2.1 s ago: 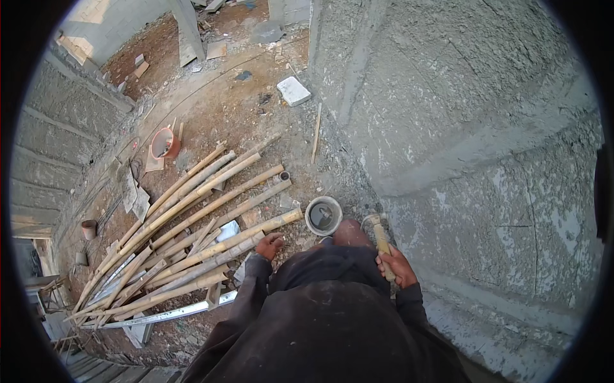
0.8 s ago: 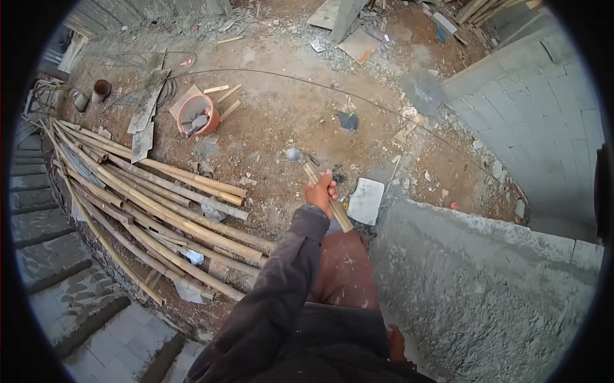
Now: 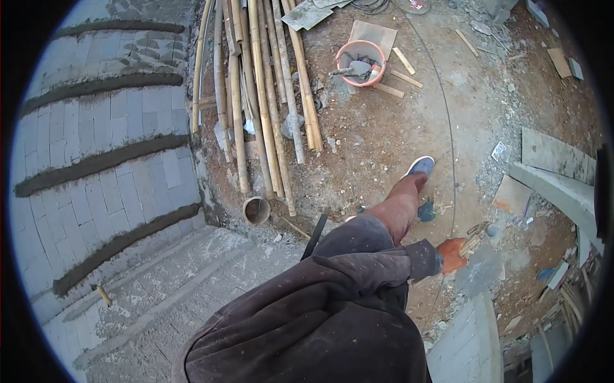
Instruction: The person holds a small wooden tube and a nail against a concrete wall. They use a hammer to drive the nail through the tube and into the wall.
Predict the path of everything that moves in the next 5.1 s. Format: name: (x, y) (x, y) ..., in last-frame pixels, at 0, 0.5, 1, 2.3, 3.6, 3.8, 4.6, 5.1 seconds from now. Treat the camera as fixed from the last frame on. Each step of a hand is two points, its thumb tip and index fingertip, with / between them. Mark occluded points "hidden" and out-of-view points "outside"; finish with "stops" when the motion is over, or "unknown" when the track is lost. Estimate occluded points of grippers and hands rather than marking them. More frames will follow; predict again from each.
claw hammer with wooden handle: (472, 241) (451, 189) (445, 173) (390, 124) (390, 109) (384, 110) (410, 80) (416, 82)
orange plastic bucket with tools: (361, 64) (361, 64) (361, 64) (362, 65) (377, 93) stops
flat bamboo strip: (407, 79) (407, 79) (407, 79) (407, 79) (404, 77) (395, 64) (471, 52) (467, 43)
left hand: (465, 267)/(465, 259) (465, 182)/(458, 186) (459, 163)/(453, 168) (398, 117)/(396, 121) (400, 104)/(396, 108) (393, 105)/(390, 109) (416, 75)/(416, 78) (410, 77)/(411, 80)
right hand: (410, 300)/(408, 297) (509, 243)/(505, 240) (509, 163)/(506, 163) (376, 82)/(378, 82) (420, 93)/(418, 85) (408, 83)/(408, 76) (478, 72)/(480, 72) (472, 58)/(476, 54)

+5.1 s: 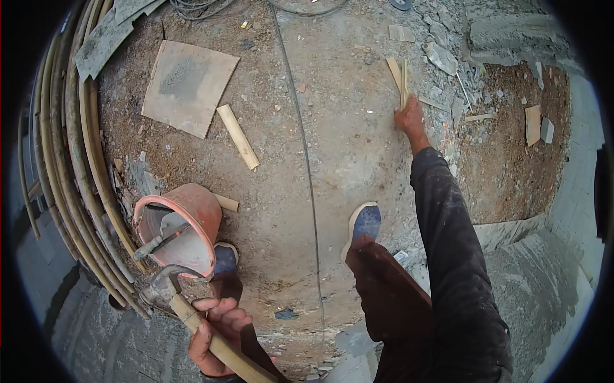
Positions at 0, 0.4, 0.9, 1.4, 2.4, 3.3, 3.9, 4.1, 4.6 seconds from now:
claw hammer with wooden handle: (211, 337) (234, 311) (195, 330) (163, 329) (154, 326) (153, 329) stops
flat bamboo strip: (405, 84) (359, 161) (175, 336) (135, 343) (116, 332) (113, 332) (110, 332) stops
flat bamboo strip: (396, 77) (341, 156) (169, 345) (130, 348) (109, 336) (105, 335) (103, 335) (102, 334) (98, 332)
left hand: (198, 322)/(208, 297) (230, 291)/(236, 266) (170, 310)/(185, 288) (147, 314)/(153, 295) (140, 308)/(145, 292) unknown
right hand: (401, 106)/(411, 97) (354, 186)/(353, 171) (223, 341)/(219, 321) (202, 245)/(208, 233) (217, 195)/(215, 188) (207, 201)/(204, 182) (206, 195)/(200, 183) (197, 192)/(195, 188) (199, 190)/(195, 183)

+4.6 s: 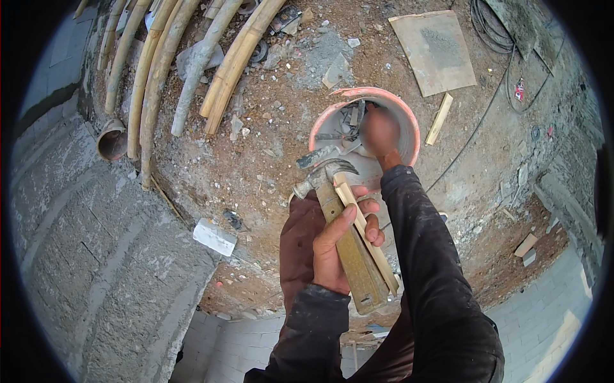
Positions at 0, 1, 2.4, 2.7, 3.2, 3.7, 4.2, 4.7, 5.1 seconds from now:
claw hammer with wooden handle: (345, 241) hidden (357, 241) (357, 241) (357, 240) (363, 241) stops
flat bamboo strip: (366, 236) hidden (377, 234) (377, 234) (375, 233) (380, 231) stops
flat bamboo strip: (361, 241) hidden (371, 240) (371, 240) (370, 239) (375, 237) stops
right hand: (371, 117)/(368, 107) (378, 131)/(373, 129) (385, 128)/(377, 128) (366, 125)/(369, 118) (370, 139)/(370, 132) (365, 119)/(370, 117) (367, 120)/(373, 116) (379, 125)/(373, 124) (370, 124)/(372, 119)

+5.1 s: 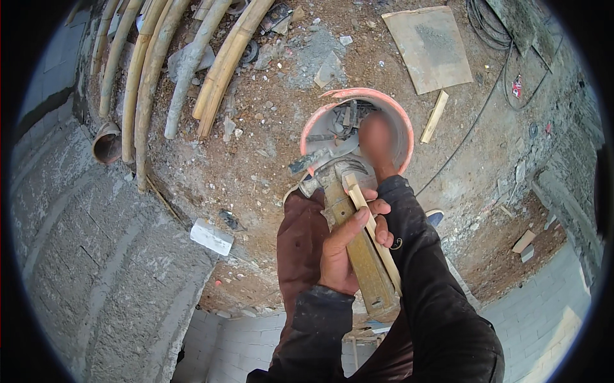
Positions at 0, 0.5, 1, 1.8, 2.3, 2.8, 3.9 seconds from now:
claw hammer with wooden handle: (357, 244) (356, 245) (356, 245) (353, 249) (353, 260) outside hidden
flat bamboo strip: (374, 236) (374, 236) (375, 238) (374, 246) (376, 263) outside hidden
flat bamboo strip: (369, 241) (370, 242) (370, 244) (367, 250) (361, 264) outside hidden
small bunch of metal nails: (370, 132) (370, 137) hidden hidden (467, 253) hidden hidden
left hand: (362, 211)/(371, 192) (362, 212)/(370, 193) (362, 216)/(371, 194) (357, 225)/(369, 202) (359, 237)/(370, 220) outside/(400, 380) outside
right hand: (366, 122)/(368, 116) (373, 129)/(369, 129) (363, 109)/(367, 106) (361, 117)/(362, 109) (467, 252)/(459, 247) unknown

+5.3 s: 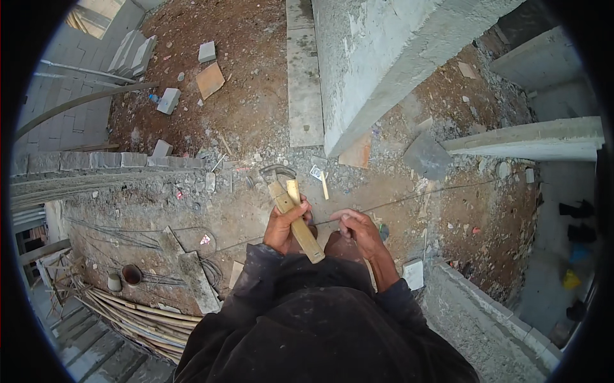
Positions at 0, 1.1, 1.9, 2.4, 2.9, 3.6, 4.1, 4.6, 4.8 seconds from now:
claw hammer with wooden handle: (293, 215) (473, 172) hidden hidden hidden hidden hidden hidden hidden
flat bamboo strip: (294, 193) (335, 213) (290, 188) (231, 150) (239, 147) (201, 115) (215, 123) (225, 134) (219, 137)
left hand: (303, 203)/(305, 198) (341, 207)/(350, 200) (287, 209)/(293, 207) (235, 177)/(236, 154) (242, 176)/(245, 157) (210, 145)/(208, 124) (221, 154)/(220, 133) (228, 163)/(227, 140) (221, 166)/(221, 145)
right hand: (345, 213)/(334, 219) (450, 246)/(452, 211) unknown

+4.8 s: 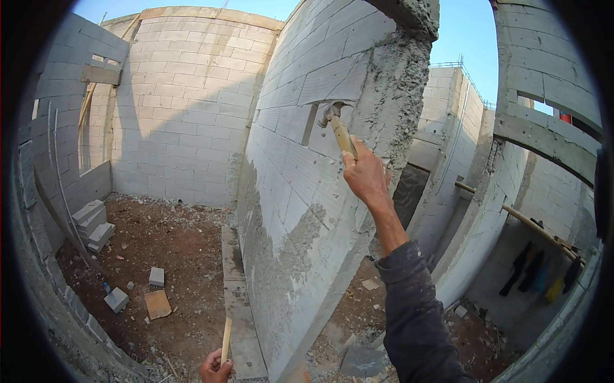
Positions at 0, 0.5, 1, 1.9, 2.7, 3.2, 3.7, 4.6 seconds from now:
claw hammer with wooden handle: (342, 137) (341, 297) (341, 327) (312, 354) (310, 380) (297, 380) (301, 378) (310, 368)
flat bamboo strip: (225, 345) (273, 313) (300, 331) (273, 330) (294, 343) (273, 351) (278, 347) (284, 338)
small bunch of metal nails: hidden hidden hidden hidden (318, 360) (307, 363) (311, 358) (311, 345)
left hand: (228, 362)/(225, 351) (258, 326)/(263, 321) (306, 334)/(311, 330) (313, 342)/(302, 337) (314, 360)/(301, 359) (306, 367)/(300, 365) (311, 362)/(303, 363) (308, 343)/(312, 348)
right hand: (347, 157)/(353, 145) (349, 316)/(340, 303) (355, 341)/(345, 329) (332, 347)/(310, 361) (320, 348)/(307, 347) (311, 348)/(293, 347) (315, 355)/(310, 356) (316, 341)/(311, 342)

